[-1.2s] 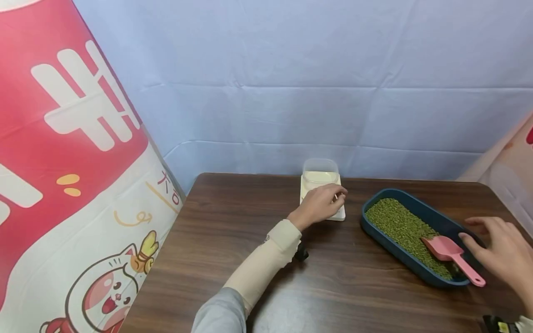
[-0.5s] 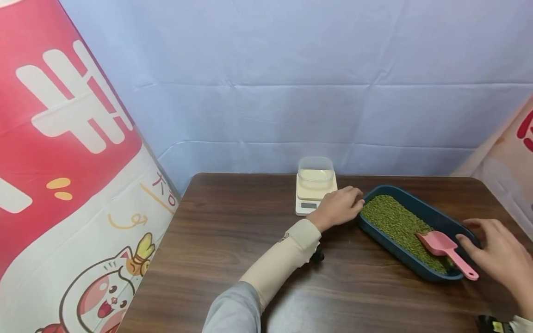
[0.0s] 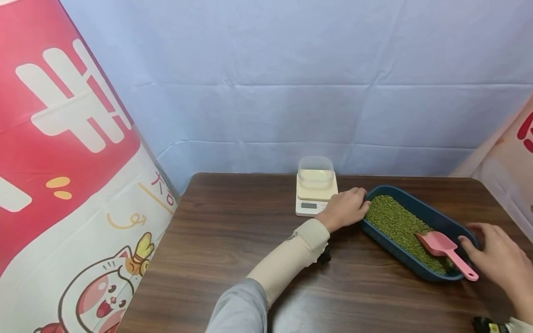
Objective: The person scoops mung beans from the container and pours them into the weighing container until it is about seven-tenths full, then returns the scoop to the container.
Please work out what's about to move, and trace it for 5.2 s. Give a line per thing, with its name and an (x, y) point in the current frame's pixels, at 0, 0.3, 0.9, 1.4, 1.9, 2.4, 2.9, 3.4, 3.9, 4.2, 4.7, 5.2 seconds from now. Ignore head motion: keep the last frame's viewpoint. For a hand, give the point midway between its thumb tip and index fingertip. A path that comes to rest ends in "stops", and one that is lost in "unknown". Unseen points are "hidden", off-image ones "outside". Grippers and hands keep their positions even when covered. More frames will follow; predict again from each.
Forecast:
dark blue tray of mung beans: (416, 233) (416, 233) (416, 233) (415, 234) (413, 235) (411, 238) (409, 241) (406, 244) (403, 247) (401, 247) (394, 248) (386, 249)
pink plastic scoop: (444, 246) (444, 246) (444, 246) (443, 246) (441, 246) (439, 247) (436, 248) (432, 251) (429, 251) (426, 252) (420, 252) (411, 251)
left hand: (375, 199) (374, 199) (370, 204) (369, 205) (366, 206) (364, 206) (358, 209) (357, 222) (352, 227) (349, 228) (343, 230) (336, 232)
right hand: (474, 234) (477, 236) (479, 235) (477, 234) (473, 233) (468, 232) (463, 232) (455, 231) (450, 232) (445, 232) (434, 230) (426, 229)

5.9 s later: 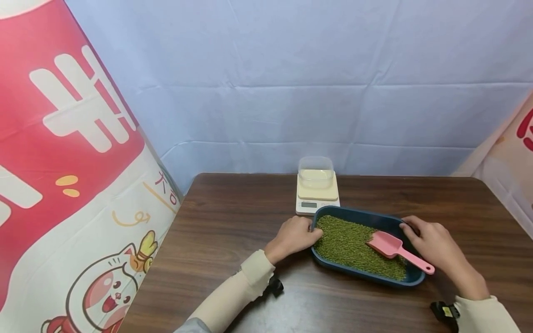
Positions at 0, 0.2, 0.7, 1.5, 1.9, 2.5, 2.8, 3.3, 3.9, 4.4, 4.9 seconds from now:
dark blue tray of mung beans: (369, 246) (365, 245) (352, 242) (338, 240) (331, 237) (324, 236) stops
pink plastic scoop: (393, 247) (389, 246) (376, 242) (362, 239) (354, 236) (347, 234) (347, 234) (347, 234) (349, 233) (353, 230) (355, 230)
left hand: (318, 233) (315, 233) (304, 233) (292, 233) (286, 232) (280, 231) (280, 231) (282, 222) (284, 222) (286, 216) (284, 218)
right hand: (406, 223) (402, 223) (391, 221) (375, 216) (367, 214) (360, 212) (360, 212) (360, 211) (367, 240) (370, 232) (370, 232)

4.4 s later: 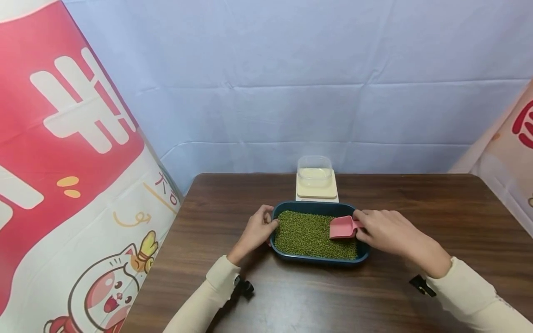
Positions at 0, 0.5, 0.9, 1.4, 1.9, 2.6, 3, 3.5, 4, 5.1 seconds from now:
pink plastic scoop: (349, 227) (352, 226) (347, 228) (341, 226) (338, 224) (332, 222) (329, 222) (324, 221) (319, 220) (311, 220)
right hand: (366, 228) (366, 228) (361, 229) (356, 228) (351, 226) (345, 224) (342, 222) (335, 222) (331, 222) (323, 220)

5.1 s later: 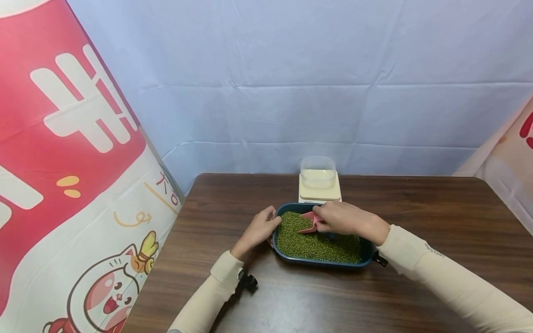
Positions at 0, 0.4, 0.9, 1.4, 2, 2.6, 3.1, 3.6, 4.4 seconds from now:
pink plastic scoop: (314, 222) (311, 221) (307, 221) (304, 221) (303, 221) (301, 220) (301, 219) (303, 219) (307, 217)
right hand: (327, 223) (324, 222) (319, 223) (317, 222) (314, 223) (315, 222) (318, 221) (321, 222) (327, 222)

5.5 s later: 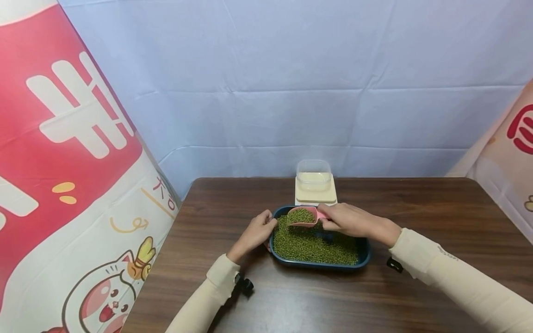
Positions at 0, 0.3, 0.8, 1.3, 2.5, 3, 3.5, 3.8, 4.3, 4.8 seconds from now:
pink plastic scoop: (309, 216) (310, 214) (312, 209) (314, 204) (321, 185) (324, 177) (330, 171) stops
right hand: (330, 221) (332, 220) (333, 215) (335, 209) (338, 190) (342, 183) (346, 177) stops

